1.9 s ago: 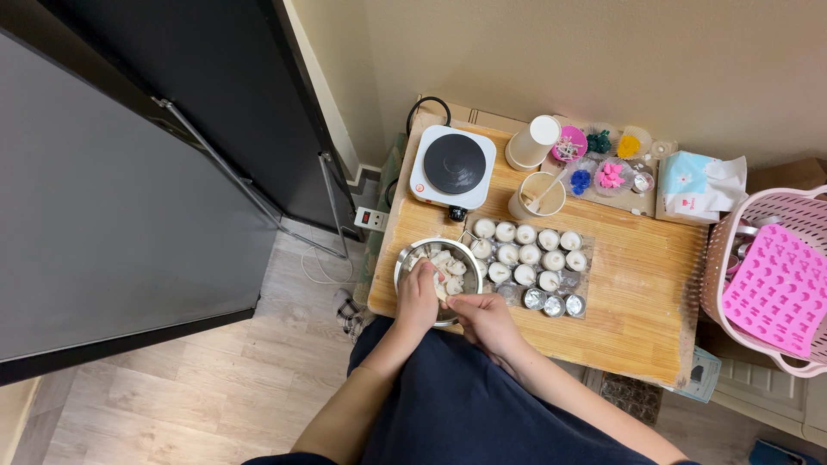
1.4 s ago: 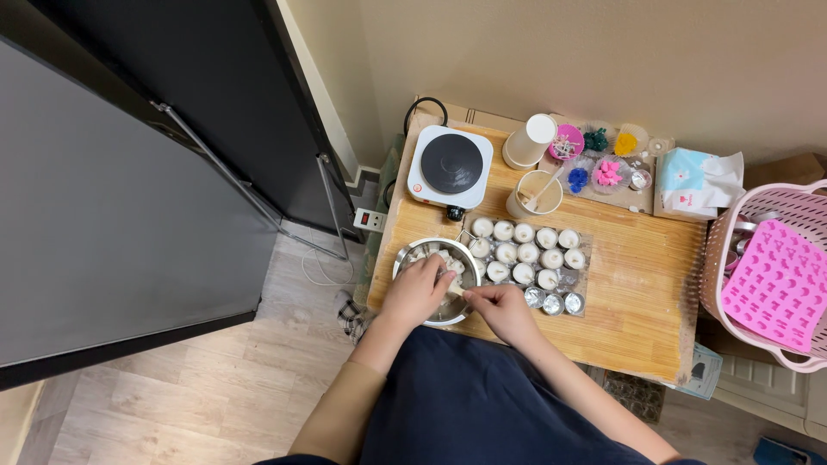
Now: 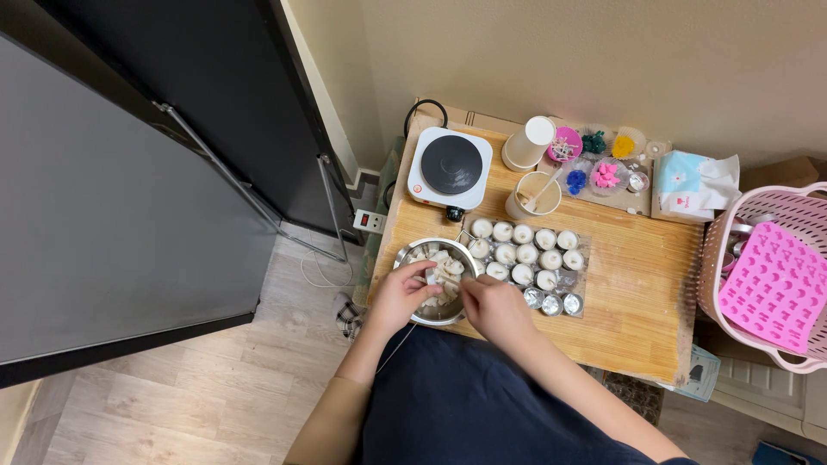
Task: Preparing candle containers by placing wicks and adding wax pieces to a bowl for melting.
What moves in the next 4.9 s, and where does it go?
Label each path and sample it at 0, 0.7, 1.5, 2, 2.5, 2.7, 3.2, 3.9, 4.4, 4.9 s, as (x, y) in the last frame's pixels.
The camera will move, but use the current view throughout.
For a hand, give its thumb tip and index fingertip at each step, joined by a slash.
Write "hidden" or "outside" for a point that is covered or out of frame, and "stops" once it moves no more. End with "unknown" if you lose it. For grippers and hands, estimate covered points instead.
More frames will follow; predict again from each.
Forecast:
wooden craft stick: (451, 284) (454, 290) (456, 303) (453, 304) (449, 297) (442, 305) (442, 299) (440, 296) (442, 293) (448, 296)
left hand: (438, 291)/(436, 265) (433, 277)/(447, 267) (447, 294)/(453, 274) (446, 293)/(446, 275) (440, 282)/(444, 267) (437, 274)/(437, 274) (428, 266)/(441, 274) (430, 265)/(441, 272) (432, 264)/(445, 276) (447, 269)/(443, 272)
right hand: (462, 291)/(465, 290) (461, 298)/(465, 294) (463, 302)/(468, 320) (460, 302)/(456, 317) (456, 297)/(452, 316) (450, 302)/(447, 322) (451, 303)/(448, 319) (451, 300)/(445, 319) stops

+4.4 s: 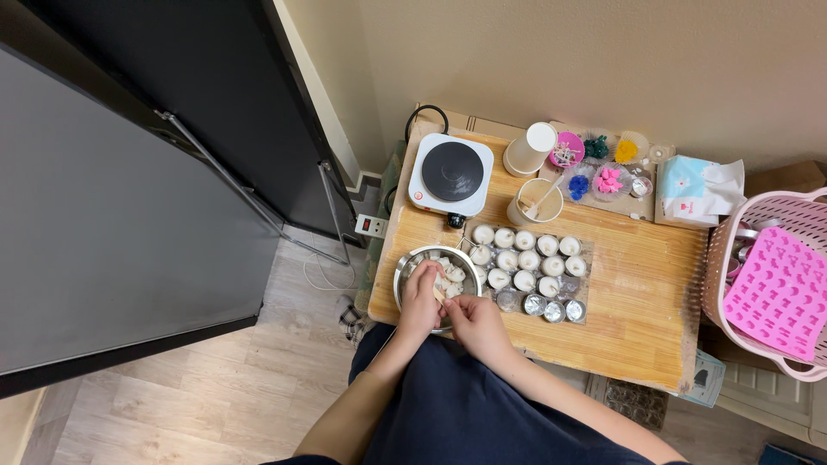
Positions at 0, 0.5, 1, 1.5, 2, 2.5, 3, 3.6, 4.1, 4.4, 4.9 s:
wooden craft stick: (439, 296) (446, 299) (451, 297) (446, 284) (448, 276) (445, 279) (450, 273) (446, 267) (443, 268) (448, 264) (455, 266)
left hand: (429, 267)/(442, 279) (444, 272)/(440, 274) (453, 280)/(441, 276) (442, 261)/(448, 272) (437, 267)/(424, 265) (425, 274)/(417, 277) (426, 270)/(431, 271) (429, 283)/(438, 282) (426, 285)/(433, 276) (448, 302)/(441, 266) (451, 300)/(440, 284)
right hand: (447, 301)/(442, 317) (450, 297)/(444, 315) (453, 298)/(451, 314) (451, 287)/(447, 297) (455, 282)/(454, 295) (454, 285)/(455, 297) (461, 281)/(457, 294) (456, 275)/(449, 289) (451, 277)/(444, 287) (460, 271)/(450, 285) (468, 273)/(459, 286)

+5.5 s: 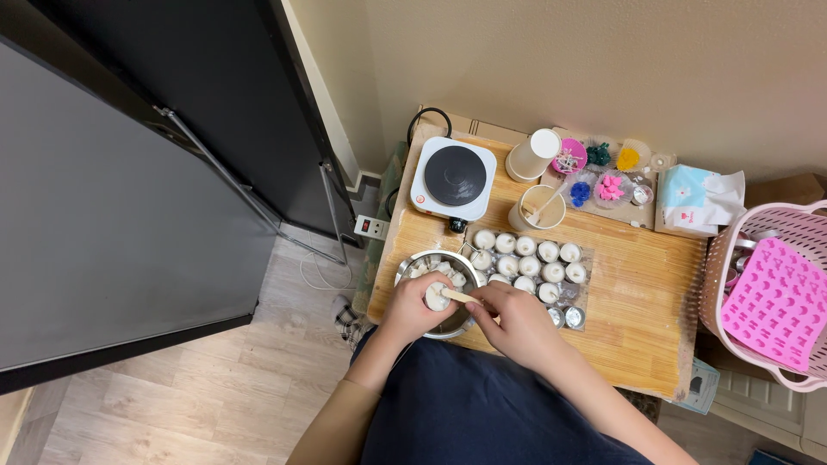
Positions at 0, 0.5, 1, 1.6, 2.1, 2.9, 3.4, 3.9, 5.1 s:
wooden craft stick: (459, 297) (453, 299) (451, 298) (451, 299) (455, 303) (457, 299) (454, 300) (457, 298) (443, 288)
left hand: (456, 301)/(450, 288) (454, 302)/(448, 292) (454, 301)/(449, 291) (456, 305)/(450, 294) (455, 311)/(452, 300) (467, 311)/(461, 300) (461, 310)/(457, 298) (464, 307)/(458, 297) (433, 306)/(431, 284)
right hand: (469, 307)/(471, 304) (477, 314)/(465, 298) (478, 315)/(460, 298) (475, 313)/(464, 300) (474, 316)/(464, 303) (477, 315)/(467, 302) (475, 314)/(463, 301) (476, 319)/(463, 299) (464, 299)/(456, 287)

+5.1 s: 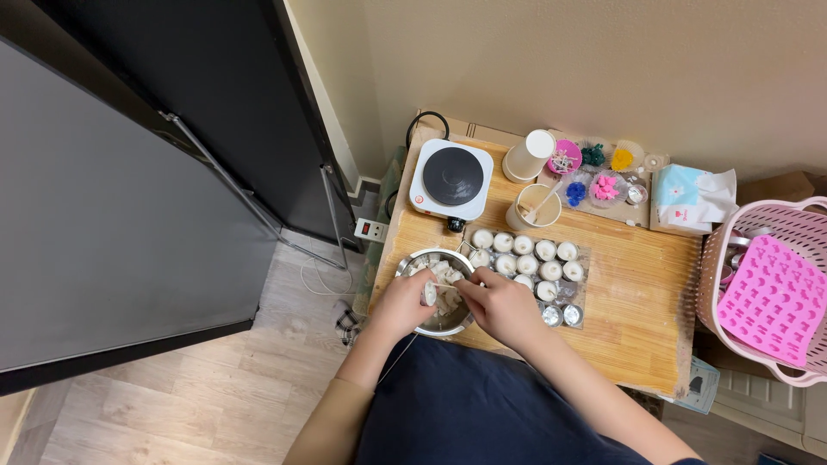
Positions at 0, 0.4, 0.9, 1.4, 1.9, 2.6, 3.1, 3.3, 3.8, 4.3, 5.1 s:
wooden craft stick: (445, 287) (445, 292) (448, 295) (457, 286) (472, 281) (462, 298) (459, 294) (457, 286) (463, 286) (465, 280) (451, 296)
aluminium tealight cup: (429, 294) (432, 300) (427, 274) (423, 282) (433, 284) (444, 294) (440, 291) (440, 289) (440, 288) (429, 286) (437, 289)
left hand: (434, 306)/(432, 284) (431, 307)/(435, 290) (419, 291)/(427, 275) (447, 296)/(436, 280) (457, 299)/(447, 283) (465, 309)/(456, 291) (459, 306)/(451, 288) (457, 300)/(445, 282) (446, 297)/(439, 273) (437, 296)/(434, 279) (440, 295)/(441, 281)
right hand: (466, 298)/(457, 286) (469, 300)/(457, 289) (476, 301)/(459, 290) (481, 298)/(475, 288) (492, 290)/(492, 285) (477, 302)/(474, 298) (474, 297)/(471, 293) (475, 293)/(473, 288) (470, 297)/(470, 290) (478, 287)/(478, 282) (464, 302)/(460, 296)

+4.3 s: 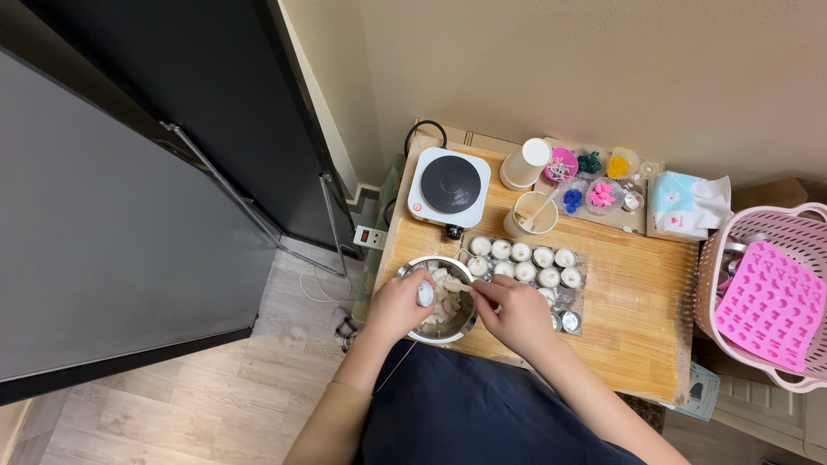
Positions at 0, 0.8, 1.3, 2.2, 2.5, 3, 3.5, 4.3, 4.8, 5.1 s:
wooden craft stick: (460, 287) (447, 303) (439, 307) (458, 299) (465, 302) (462, 292) (456, 291) (450, 289) (453, 294) (450, 302)
left hand: (433, 303)/(430, 286) (436, 302)/(437, 288) (438, 302)/(436, 284) (453, 310)/(450, 273) (449, 306)/(449, 266) (439, 306)/(449, 279) (438, 306)/(451, 280) (436, 309)/(448, 281) (435, 311)/(445, 283) (430, 312)/(444, 284)
right hand: (474, 294)/(473, 289) (459, 309)/(456, 303) (452, 310)/(443, 312) (487, 320)/(468, 296) (499, 322)/(481, 302) (491, 306)/(477, 290) (487, 309)/(470, 291) (477, 310)/(461, 290) (476, 310)/(464, 295) (472, 314)/(462, 302)

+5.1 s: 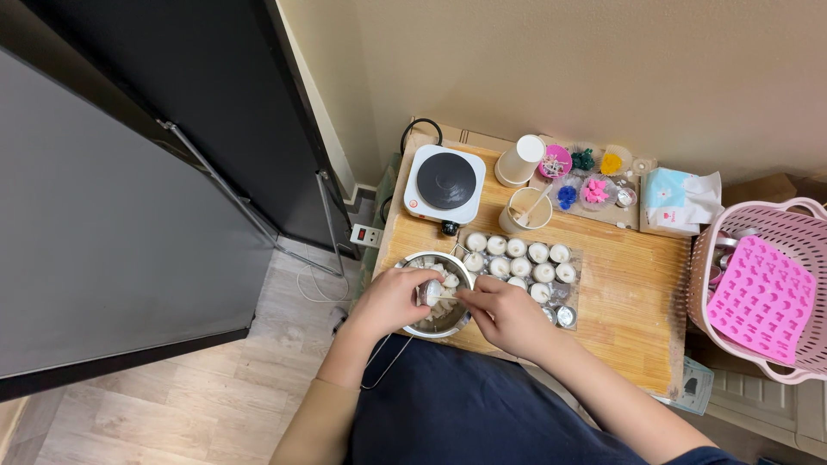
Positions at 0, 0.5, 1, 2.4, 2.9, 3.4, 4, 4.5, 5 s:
wooden craft stick: (447, 297) (458, 284) (452, 301) (453, 299) (501, 290) (564, 304) (589, 311) (545, 293) (540, 292)
aluminium tealight cup: (430, 292) (435, 294) (437, 291) (418, 276) (473, 294) (545, 305) (560, 302) hidden hidden
left hand: (427, 307)/(441, 280) (436, 309)/(448, 277) (436, 307)/(446, 275) (432, 290)/(421, 263) (480, 315)/(477, 277) (492, 326)/(489, 291) (452, 307)/(442, 305) (449, 307)/(447, 295) (453, 305)/(451, 295)
right hand: (468, 309)/(458, 298) (484, 290)/(474, 281) (474, 302)/(464, 297) (480, 320)/(464, 300) (496, 303)/(489, 302) (553, 305)/(555, 310) (570, 304)/(578, 315) (551, 301)/(555, 296) (550, 303)/(554, 300)

